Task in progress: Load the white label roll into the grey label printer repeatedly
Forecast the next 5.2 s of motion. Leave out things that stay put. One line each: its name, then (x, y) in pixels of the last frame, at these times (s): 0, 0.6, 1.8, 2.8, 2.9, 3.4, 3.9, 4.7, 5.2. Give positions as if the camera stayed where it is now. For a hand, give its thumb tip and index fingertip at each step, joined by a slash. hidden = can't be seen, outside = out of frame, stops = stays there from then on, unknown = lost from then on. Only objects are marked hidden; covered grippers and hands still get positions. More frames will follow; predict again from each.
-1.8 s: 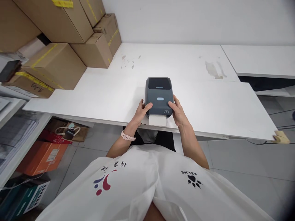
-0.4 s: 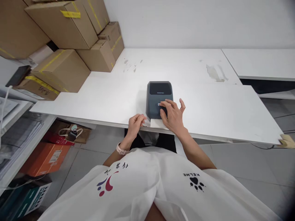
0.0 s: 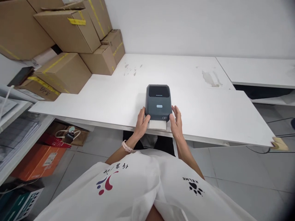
grey label printer: (159, 103) (158, 92) (158, 91) (158, 89) (157, 88) (157, 90) (158, 103) stops
white label roll: hidden (157, 100) (186, 105) (154, 100) (154, 99) (157, 100) stops
left hand: (149, 115)/(145, 107) (148, 103)/(144, 97) (147, 104)/(147, 100) (147, 104)/(146, 100) (147, 104)/(146, 100) (148, 103)/(147, 100) (146, 103)/(141, 99) (152, 121)/(150, 127) (146, 116)/(148, 125)
right hand: (170, 115)/(175, 106) (166, 72)/(181, 54) (183, 111)/(187, 100) (155, 106)/(152, 97) (154, 104)/(151, 96) (182, 47)/(172, 48) (165, 111)/(175, 100) (166, 111)/(171, 103) (160, 111)/(158, 108)

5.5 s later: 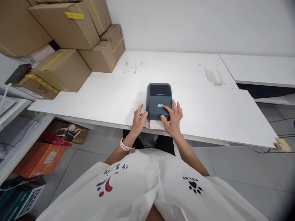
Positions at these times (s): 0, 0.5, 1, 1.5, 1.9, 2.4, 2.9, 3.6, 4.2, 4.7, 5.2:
grey label printer: (159, 101) (161, 94) (160, 83) (159, 83) (159, 88) (160, 86) (159, 84) (159, 87) (159, 102) stops
white label roll: (158, 99) (158, 99) (158, 99) (164, 96) (190, 104) (173, 94) (156, 98) stops
left hand: (145, 111)/(144, 105) (146, 99)/(146, 91) (148, 102)/(148, 99) (148, 102)/(148, 98) (148, 102)/(148, 98) (148, 102)/(148, 98) (148, 103)/(148, 98) (149, 101)/(148, 98) (154, 106)/(150, 100) (152, 121)/(148, 119) (151, 118)/(151, 127)
right hand: (162, 115)/(163, 106) (177, 99)/(183, 85) (157, 92)/(156, 82) (163, 105)/(161, 87) (185, 109)/(192, 97) (169, 104)/(168, 91) (156, 104)/(154, 95) (186, 51)/(173, 49) (166, 105)/(169, 98) (167, 106)/(169, 98) (163, 105)/(174, 92)

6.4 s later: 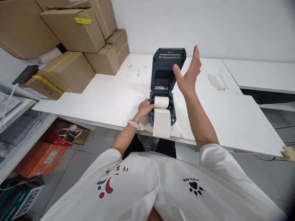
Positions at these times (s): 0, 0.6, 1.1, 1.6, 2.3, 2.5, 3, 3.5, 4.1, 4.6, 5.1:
grey label printer: (163, 90) (162, 89) (162, 90) (163, 89) (163, 88) (163, 89) (163, 95) (163, 105) stops
white label roll: (161, 102) (162, 101) (192, 111) (178, 107) (159, 102) (161, 103) (161, 103) hidden hidden hidden hidden
left hand: (152, 106)/(151, 102) (151, 105)/(152, 103) (151, 106)/(152, 102) (152, 105)/(151, 102) (151, 105)/(151, 101) (151, 106)/(151, 101) (151, 104)/(150, 102) (160, 109)/(153, 100) (157, 129)/(152, 134) (149, 119)/(150, 123) (150, 113)/(149, 105)
right hand: (175, 68)/(189, 47) (161, 109)/(158, 96) (187, 115)/(192, 104) unknown

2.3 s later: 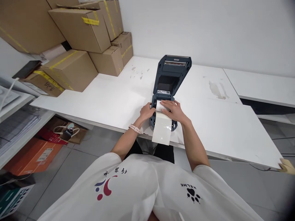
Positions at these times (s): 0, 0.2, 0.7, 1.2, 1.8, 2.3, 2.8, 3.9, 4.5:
grey label printer: (166, 93) (166, 94) (167, 101) (166, 110) (165, 110) (165, 110) (167, 109) (167, 93) (166, 95)
white label roll: (162, 106) (164, 107) (164, 107) hidden hidden hidden hidden (162, 107) (193, 120)
left hand: (154, 109)/(154, 105) (153, 110)/(153, 105) (154, 108)/(152, 106) (163, 114)/(156, 105) (158, 134)/(154, 138) (152, 123)/(152, 128) (153, 118)/(152, 109) (154, 110)/(156, 104) (154, 110)/(155, 104)
right hand: (163, 108)/(160, 105) (186, 83)/(183, 79) (200, 84)/(180, 84) (173, 114)/(176, 106) (173, 115)/(176, 106) (166, 114)/(178, 99) (182, 118)/(182, 107) (160, 113)/(157, 99) (189, 126)/(194, 112)

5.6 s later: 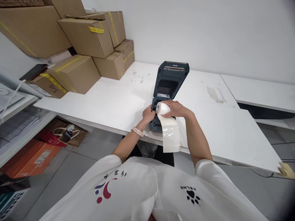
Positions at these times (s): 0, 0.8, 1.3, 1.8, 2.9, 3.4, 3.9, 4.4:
grey label printer: (165, 96) (166, 97) (166, 113) (165, 112) (164, 112) (167, 110) (166, 97) (166, 97)
left hand: (153, 112)/(156, 108) (154, 112)/(156, 107) (145, 113)/(144, 109) (160, 118)/(158, 112) (150, 120)/(150, 117) (152, 111)/(154, 103) (153, 112)/(153, 108) (153, 112)/(153, 109)
right hand: (163, 115)/(160, 103) (193, 60)/(189, 55) (174, 110)/(175, 102) (170, 120)/(177, 109) (167, 117)/(176, 103) (182, 115)/(186, 102) (178, 83)/(189, 67) (160, 115)/(156, 104)

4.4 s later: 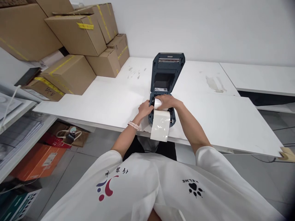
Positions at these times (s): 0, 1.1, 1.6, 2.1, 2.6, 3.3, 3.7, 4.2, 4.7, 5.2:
grey label printer: (163, 91) (162, 91) (162, 91) (162, 92) (163, 106) (162, 107) (163, 107) (163, 107) (167, 102) (164, 91)
left hand: (151, 107)/(151, 104) (152, 107)/(152, 103) (152, 107)/(151, 103) (151, 107)/(151, 102) (144, 108)/(143, 106) (157, 123)/(149, 116) (163, 132)/(157, 138) (149, 117)/(148, 112) (152, 107)/(151, 98) (152, 107)/(152, 106)

